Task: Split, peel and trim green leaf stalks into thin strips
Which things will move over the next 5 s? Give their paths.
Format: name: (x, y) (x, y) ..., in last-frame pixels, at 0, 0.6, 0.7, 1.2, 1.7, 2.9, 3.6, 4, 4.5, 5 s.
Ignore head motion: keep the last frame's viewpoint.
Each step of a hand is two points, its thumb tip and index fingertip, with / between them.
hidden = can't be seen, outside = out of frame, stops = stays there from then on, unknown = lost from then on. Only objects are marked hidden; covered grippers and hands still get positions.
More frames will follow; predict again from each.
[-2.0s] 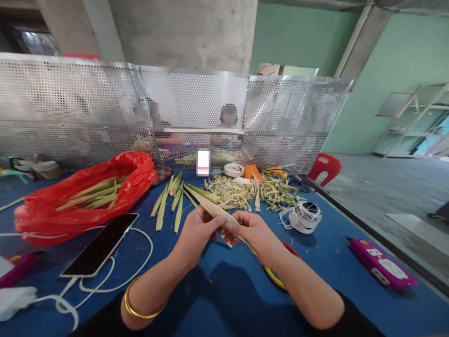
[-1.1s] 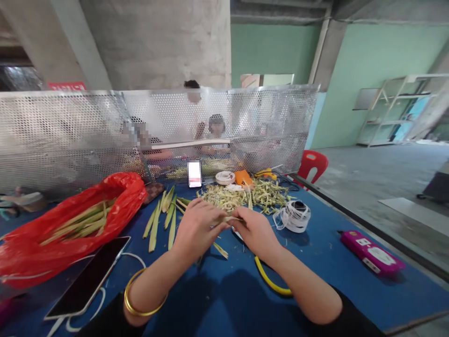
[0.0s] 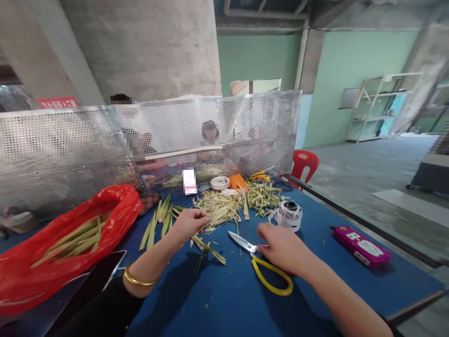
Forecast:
pale green leaf strip: (214, 216) (206, 208) (206, 205) (211, 195) (225, 201) (205, 221) (202, 216) (205, 212) (209, 203) (195, 220)
scissors with red and yellow handles: (258, 256) (259, 253) (258, 252) (241, 225) (246, 220) (224, 235) stops
left hand: (213, 218)/(210, 223) (205, 210)/(203, 217) (205, 209)/(202, 216) (214, 198)/(210, 205) (227, 202)/(224, 207) (204, 216)/(203, 222) (201, 211)/(195, 217) (201, 213)/(199, 214) (194, 207)/(193, 210) (197, 207)/(202, 214)
right hand: (260, 243)/(260, 239) (277, 266)/(257, 244) (269, 263)/(254, 242) (235, 232)/(234, 221) (236, 221)/(236, 218) (212, 206)/(212, 208) (214, 205)/(206, 205) (217, 203)/(212, 200) (230, 188)/(225, 186) (197, 247)/(188, 242)

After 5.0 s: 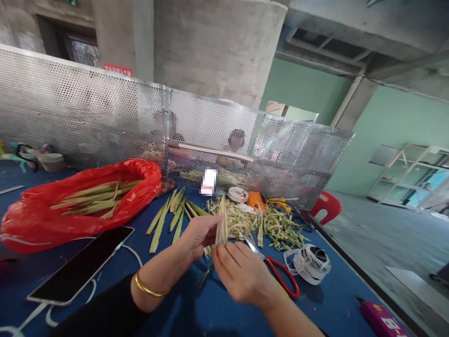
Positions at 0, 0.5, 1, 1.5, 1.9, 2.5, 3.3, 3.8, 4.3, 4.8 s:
pale green leaf strip: (222, 227) (213, 228) (114, 144) (222, 218) (224, 221) (222, 231) (229, 238) (235, 229) (228, 225) (229, 224)
scissors with red and yellow handles: (268, 262) (262, 262) (263, 260) (283, 268) (260, 263) (258, 252) (272, 250) stops
left hand: (227, 214)/(228, 223) (223, 217)/(221, 221) (132, 152)/(132, 155) (224, 218)/(224, 224) (225, 221)/(223, 230) (230, 227)/(227, 232) (234, 223)/(227, 228) (238, 229)/(232, 225) (239, 231)/(236, 233) (237, 228)/(240, 229)
right hand: (221, 260)/(211, 250) (273, 275)/(269, 264) (287, 288)/(273, 255) (276, 274)/(273, 253) (252, 268)/(251, 250) (251, 255)/(252, 246) (231, 235)/(234, 239) (244, 228)/(243, 237) (243, 232)/(237, 234) (241, 239)/(233, 226)

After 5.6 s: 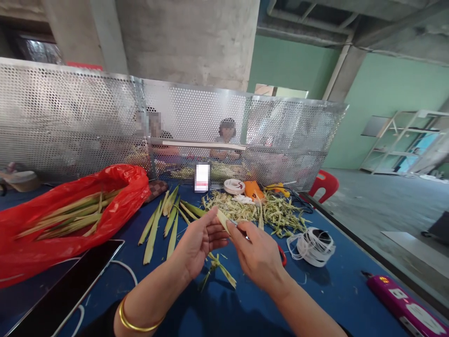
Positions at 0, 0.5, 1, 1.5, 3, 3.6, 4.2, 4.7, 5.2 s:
pale green leaf strip: (224, 221) (218, 216) (223, 220) (226, 221) (220, 214) (223, 215) (225, 213) (227, 214) (233, 216)
left hand: (219, 212)/(225, 221) (212, 209)/(210, 211) (225, 216)/(221, 220) (224, 215)/(221, 218) (231, 222)/(229, 232) (232, 223)/(231, 230) (236, 230)/(235, 232) (238, 228)/(237, 235) (241, 234)/(238, 234)
right hand: (234, 238)/(226, 222) (245, 237)/(239, 221) (232, 231)/(232, 237) (236, 228)/(234, 227) (240, 244)/(226, 239) (238, 243)/(226, 241) (241, 233)/(234, 237) (238, 233)/(240, 231) (240, 232)/(243, 226)

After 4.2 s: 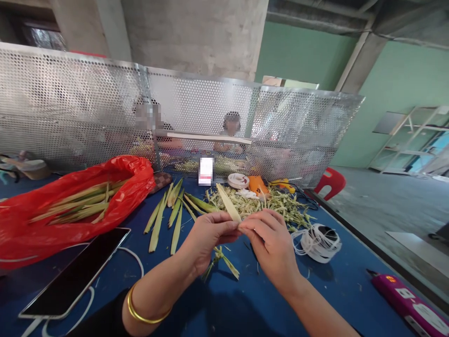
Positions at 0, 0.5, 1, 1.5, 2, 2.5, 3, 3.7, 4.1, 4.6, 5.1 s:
pale green leaf strip: (230, 206) (232, 206) (238, 209) (239, 213) (239, 216) (239, 212) (236, 210) (240, 205) (244, 201) (242, 227) (227, 216)
left hand: (241, 223)/(239, 225) (243, 221)/(241, 228) (246, 227)/(243, 227) (245, 228)/(243, 225) (243, 227)/(242, 223) (240, 226)/(242, 222) (245, 224)/(241, 225) (243, 222)/(244, 225) (239, 220)/(240, 219) (238, 230)/(237, 237) (227, 217)/(224, 227)
right hand: (246, 226)/(239, 229) (243, 226)/(245, 224) (244, 225)/(248, 220) (244, 224)/(251, 221) (248, 226)/(246, 224) (248, 229)/(240, 230) (248, 230)/(241, 231) (244, 225)/(247, 220) (250, 220)/(249, 225) (247, 229)/(241, 233) (270, 252)/(261, 234)

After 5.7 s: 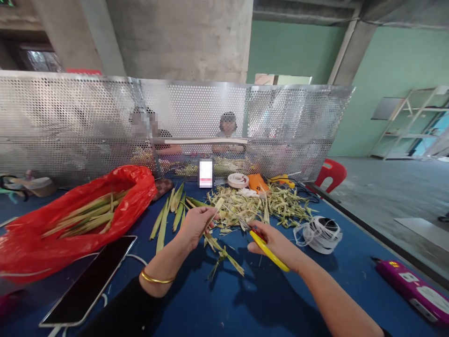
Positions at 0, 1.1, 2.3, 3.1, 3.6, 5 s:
pale green leaf strip: (215, 212) (243, 224) (219, 251) (225, 264) (230, 268) (227, 269)
left hand: (219, 208)/(218, 216) (241, 227)/(240, 236) (216, 247)/(217, 247) (234, 270)/(235, 274) (229, 277)/(233, 286) (231, 272)/(233, 273)
right hand: (247, 245)/(245, 227) (253, 230)/(251, 224) (233, 255)/(234, 258) (230, 265)/(229, 263) (231, 271)/(232, 271) (228, 269)/(233, 273)

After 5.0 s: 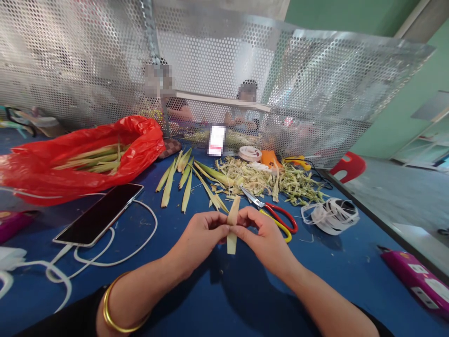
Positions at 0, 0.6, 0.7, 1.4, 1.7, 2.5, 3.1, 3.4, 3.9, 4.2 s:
pale green leaf strip: (232, 225) (231, 222) (232, 223) (233, 220) (233, 219) (231, 213) (237, 206) (238, 204) (228, 204) (230, 205)
left hand: (236, 228)/(237, 230) (233, 224)/(232, 229) (232, 225)/(233, 229) (231, 228)/(233, 221) (232, 228)/(235, 223) (233, 222)/(233, 219) (234, 217)/(223, 192) (240, 225)/(241, 212) (232, 221)/(231, 212) (233, 224)/(233, 214)
right hand: (232, 225)/(238, 229) (233, 227)/(238, 233) (233, 226)/(239, 234) (230, 230)/(231, 229) (229, 230)/(237, 231) (230, 231)/(234, 224) (238, 220)/(243, 206) (240, 219)/(245, 201) (243, 225)/(233, 214) (238, 230)/(229, 228)

